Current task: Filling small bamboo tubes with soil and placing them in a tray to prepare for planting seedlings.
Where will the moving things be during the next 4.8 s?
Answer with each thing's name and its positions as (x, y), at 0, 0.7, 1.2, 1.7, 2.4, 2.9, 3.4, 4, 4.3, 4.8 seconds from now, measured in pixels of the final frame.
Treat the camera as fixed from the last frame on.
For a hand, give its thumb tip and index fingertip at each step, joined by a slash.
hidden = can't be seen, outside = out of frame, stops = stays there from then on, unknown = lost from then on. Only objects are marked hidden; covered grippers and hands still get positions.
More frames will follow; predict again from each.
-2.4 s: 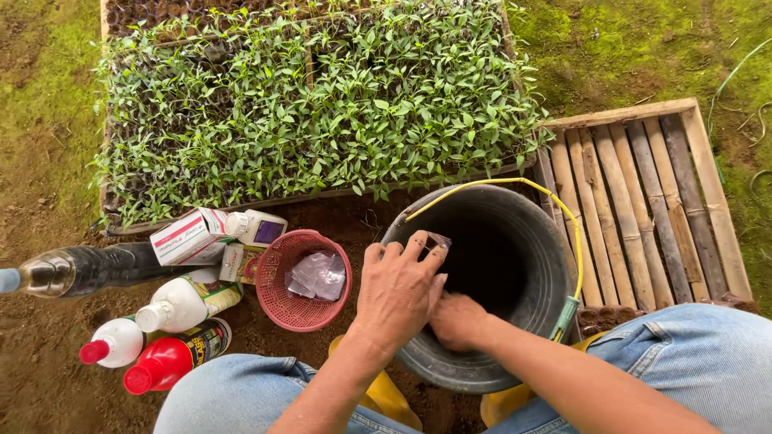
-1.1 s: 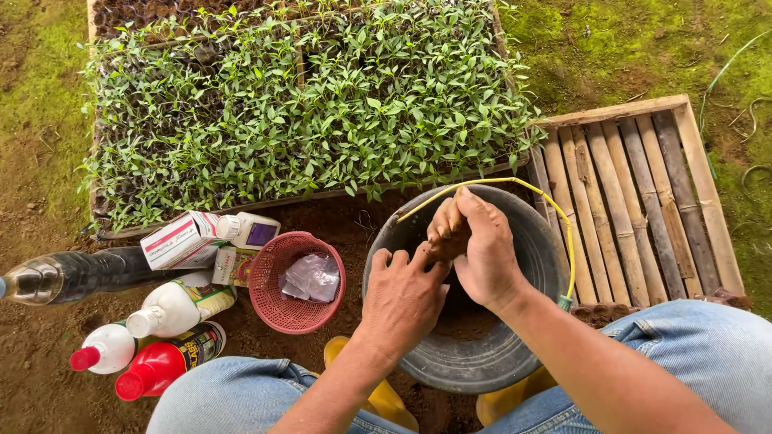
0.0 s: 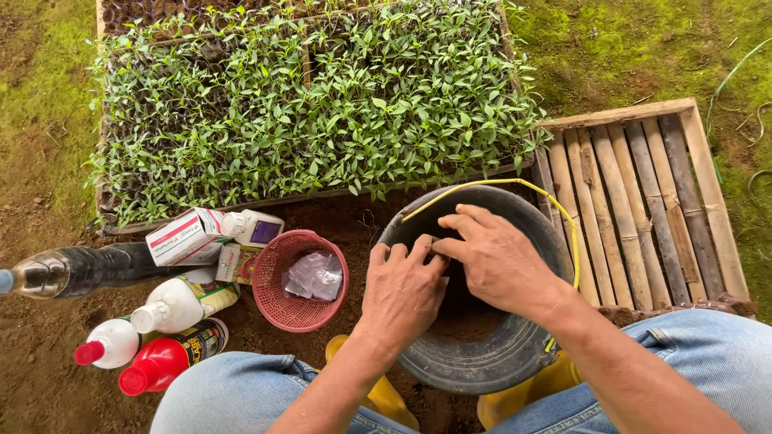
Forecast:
small translucent plastic seedling tube: (435, 256) (426, 239) (427, 243) (426, 242) (446, 254) (438, 257) (436, 255) (440, 247) (441, 247) (445, 241)
left hand: (441, 275)/(435, 260) (433, 271)/(432, 246) (435, 277)/(431, 255) (434, 276)/(431, 250) (442, 282)/(442, 261) (444, 282)/(444, 262) (443, 277)/(438, 259) (444, 271)/(440, 259) (438, 266)/(443, 260) (381, 222)/(425, 229)
right hand: (463, 251)/(442, 254) (433, 294)/(430, 298) (438, 325)/(433, 316) (452, 340)/(455, 335) (473, 187)/(459, 211) (458, 203)/(441, 232) (460, 239)/(440, 248) (443, 264)/(418, 228) (427, 258)/(413, 238) (432, 251)/(422, 217)

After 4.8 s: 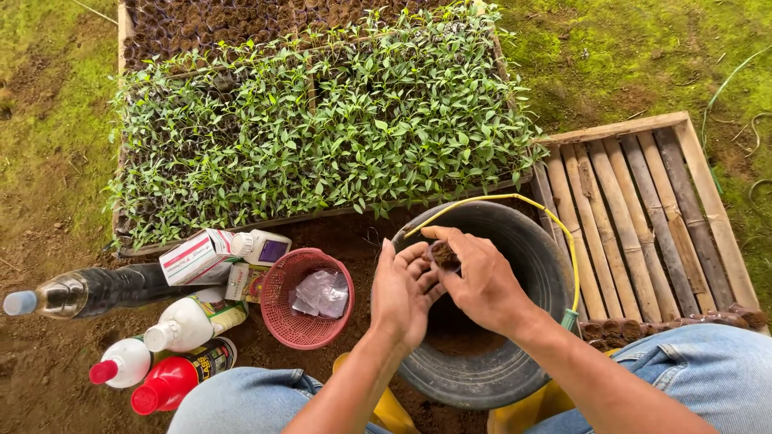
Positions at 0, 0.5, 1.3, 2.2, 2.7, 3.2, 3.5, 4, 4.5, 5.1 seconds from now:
small translucent plastic seedling tube: (444, 256) (430, 260) (415, 261) (420, 263) (407, 251) (406, 244) (406, 243) (412, 252) (420, 260) (450, 285)
left hand: (382, 239)/(425, 245) (408, 240)/(437, 242) (396, 235)/(419, 250) (408, 230)/(426, 263) (383, 220)/(424, 242) (379, 219)/(422, 233) (378, 220)/(422, 234) (387, 224)/(428, 236) (400, 234)/(433, 249) (441, 258)/(464, 276)
right hand: (432, 266)/(422, 233) (425, 272)/(417, 241) (425, 276)/(411, 245) (438, 263)/(408, 247) (459, 228)/(453, 218) (495, 305)/(504, 308) (446, 329)/(469, 336) (441, 307)/(461, 331) (493, 201)/(486, 232) (483, 204)/(475, 251)

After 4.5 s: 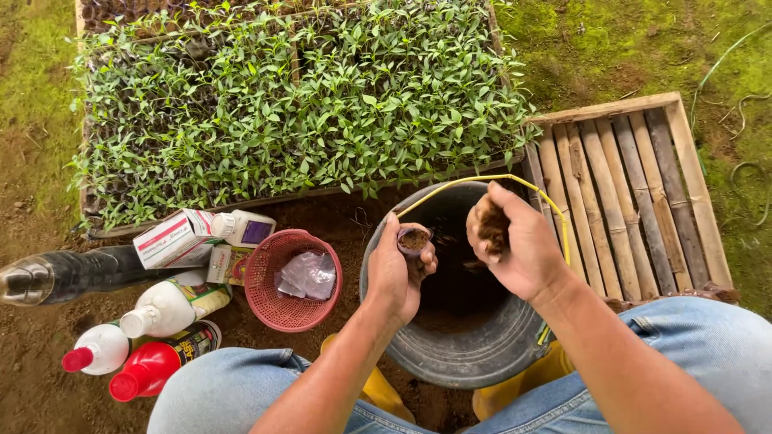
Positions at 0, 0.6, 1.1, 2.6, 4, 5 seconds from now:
small translucent plastic seedling tube: (413, 242) (443, 268) (443, 269) (429, 256) (406, 241) (406, 244)
left hand: (392, 216)/(426, 232) (434, 241)/(457, 259) (437, 239)/(457, 254) (415, 220)/(434, 244) (390, 208)/(416, 236) (389, 207)/(412, 233)
right hand: (489, 182)/(482, 215) (481, 185)/(472, 235) (480, 191)/(466, 246) (490, 213)/(440, 237) (432, 275)/(407, 239) (435, 276)/(403, 251)

